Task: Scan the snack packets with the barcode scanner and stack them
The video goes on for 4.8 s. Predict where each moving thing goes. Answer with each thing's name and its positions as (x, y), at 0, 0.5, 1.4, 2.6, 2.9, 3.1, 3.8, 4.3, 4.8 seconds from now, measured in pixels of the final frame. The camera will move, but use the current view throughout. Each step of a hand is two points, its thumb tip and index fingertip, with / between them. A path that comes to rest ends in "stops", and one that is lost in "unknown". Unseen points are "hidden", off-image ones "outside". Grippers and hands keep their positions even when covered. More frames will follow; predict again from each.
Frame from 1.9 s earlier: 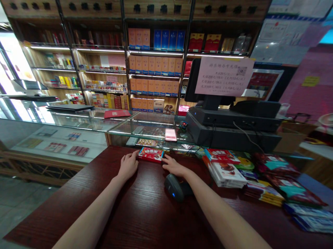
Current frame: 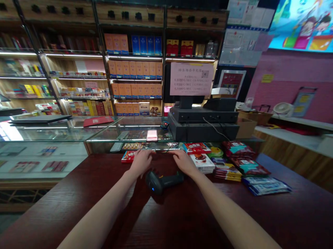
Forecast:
red snack packet: (197, 147) (197, 147) (197, 148) (179, 150) (169, 150) (163, 150) (159, 154) (159, 163) (163, 163)
left hand: (150, 155)/(155, 154) (171, 155)/(173, 152) (193, 157)/(188, 145) (172, 161)/(170, 149) (160, 161)/(159, 151) (151, 159)/(154, 152) (144, 160)/(148, 156) (143, 159)/(147, 155) (147, 170)/(151, 152)
right hand: (175, 155)/(168, 152) (192, 151)/(186, 147) (208, 150)/(208, 144) (192, 155)/(189, 148) (181, 157)/(179, 149) (176, 159)/(173, 151) (173, 159)/(170, 156) (172, 158)/(170, 156) (176, 154)/(175, 154)

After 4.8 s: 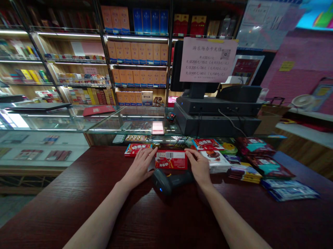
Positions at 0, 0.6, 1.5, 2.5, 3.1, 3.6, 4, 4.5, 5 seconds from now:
black barcode scanner: (169, 182) (169, 182) (169, 182) (167, 169) (165, 168) (164, 180) stops
red snack packet: (171, 160) (167, 161) (152, 151) (148, 149) (148, 149) (147, 149) (148, 149) (155, 152) (161, 155)
left hand: (153, 167)/(158, 148) (153, 165)/(157, 147) (141, 159)/(142, 143) (136, 156)/(137, 141) (137, 156)/(137, 141) (136, 156)/(137, 141) (137, 156)/(137, 141) (142, 158)/(145, 143) (148, 160)/(152, 146)
right hand: (187, 151)/(185, 150) (184, 152)/(182, 152) (177, 187)/(172, 165) (173, 177)/(168, 163) (170, 177)/(168, 165) (171, 188)/(165, 171) (171, 190)/(165, 175) (177, 163)/(175, 152) (177, 162)/(176, 149)

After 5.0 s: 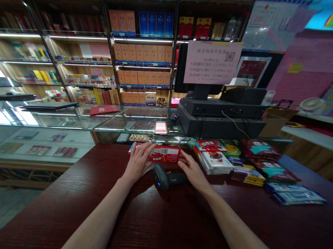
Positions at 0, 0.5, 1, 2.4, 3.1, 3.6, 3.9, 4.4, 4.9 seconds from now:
red snack packet: (164, 154) (164, 155) (164, 152) (142, 147) stops
left hand: (152, 158)/(155, 145) (149, 159)/(153, 143) (150, 158)/(150, 142) (127, 149)/(129, 149) (128, 155)/(129, 147) (128, 155)/(129, 147) (127, 155)/(129, 147) (129, 154)/(133, 147) (142, 153)/(148, 150)
right hand: (179, 162)/(179, 149) (177, 162)/(177, 150) (177, 159)/(178, 148) (154, 154)/(151, 149) (154, 157)/(150, 151) (154, 157)/(151, 151) (155, 156)/(151, 151) (164, 156)/(161, 150) (179, 153)/(173, 146)

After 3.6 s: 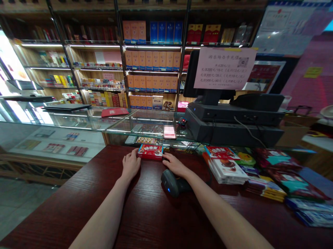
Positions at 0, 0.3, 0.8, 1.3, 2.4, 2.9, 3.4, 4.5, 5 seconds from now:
red snack packet: (222, 152) (222, 152) (222, 152) (222, 152) (222, 152) (222, 153) (223, 153) (189, 149) (180, 153)
left hand: (137, 158)/(138, 150) (137, 158)/(138, 150) (139, 157)/(142, 149) (152, 156)/(157, 153) (198, 158)/(202, 151) (215, 162)/(211, 148) (219, 163)/(214, 149) (172, 153)/(174, 144) (162, 158)/(165, 148)
right hand: (163, 161)/(160, 155) (164, 161)/(160, 155) (174, 161)/(170, 154) (189, 159)/(183, 151) (225, 157)/(218, 150) (236, 157)/(231, 150) (236, 157)/(233, 151) (206, 159)/(202, 151) (197, 160)/(193, 156)

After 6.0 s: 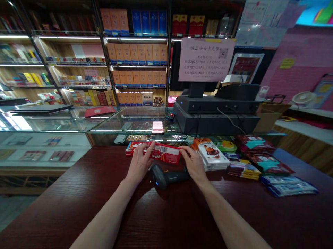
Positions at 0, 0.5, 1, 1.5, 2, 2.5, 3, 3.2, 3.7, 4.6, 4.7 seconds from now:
black barcode scanner: (165, 177) (165, 177) (165, 177) (165, 177) (165, 176) (169, 165) (169, 165) (169, 166) (167, 173) (168, 176) (168, 176)
red snack packet: (165, 154) (166, 154) (162, 154) (150, 149) (148, 149) (149, 149) (149, 149) (149, 149) (150, 149) (159, 153) (161, 154)
left hand: (150, 158)/(154, 142) (151, 160)/(154, 143) (149, 159)/(151, 144) (139, 156)/(139, 141) (137, 157)/(137, 142) (137, 157)/(138, 141) (138, 157)/(139, 141) (138, 156)/(139, 141) (138, 156)/(139, 141) (146, 158)/(148, 144) (148, 159)/(151, 144)
right hand: (181, 149)/(178, 149) (182, 150)/(178, 149) (180, 152)/(178, 144) (176, 178)/(172, 159) (172, 184)/(165, 168) (175, 174)/(170, 160) (175, 174)/(170, 162) (174, 176)/(171, 164) (174, 182)/(168, 164) (178, 160)/(178, 149) (178, 160)/(178, 149)

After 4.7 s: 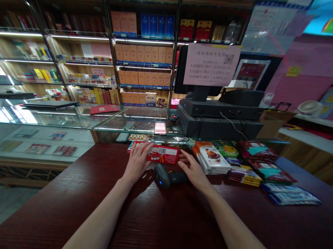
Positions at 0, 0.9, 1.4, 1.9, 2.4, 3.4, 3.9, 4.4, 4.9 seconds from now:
red snack packet: (163, 154) (167, 154) (162, 148) (147, 147) (144, 145) (140, 145) stops
left hand: (149, 158)/(153, 144) (151, 161)/(156, 144) (147, 153)/(148, 143) (134, 147)/(134, 146) (129, 149)/(130, 147) (126, 149)/(128, 148) (126, 149)/(128, 148) (126, 149)/(127, 148) (141, 149)/(142, 145)
right hand: (180, 161)/(179, 150) (180, 160)/(180, 148) (177, 158)/(176, 146) (162, 150)/(160, 144) (156, 149)/(153, 145) (151, 152)/(150, 145) (151, 152)/(150, 145) (154, 152)/(152, 144) (175, 154)/(170, 146)

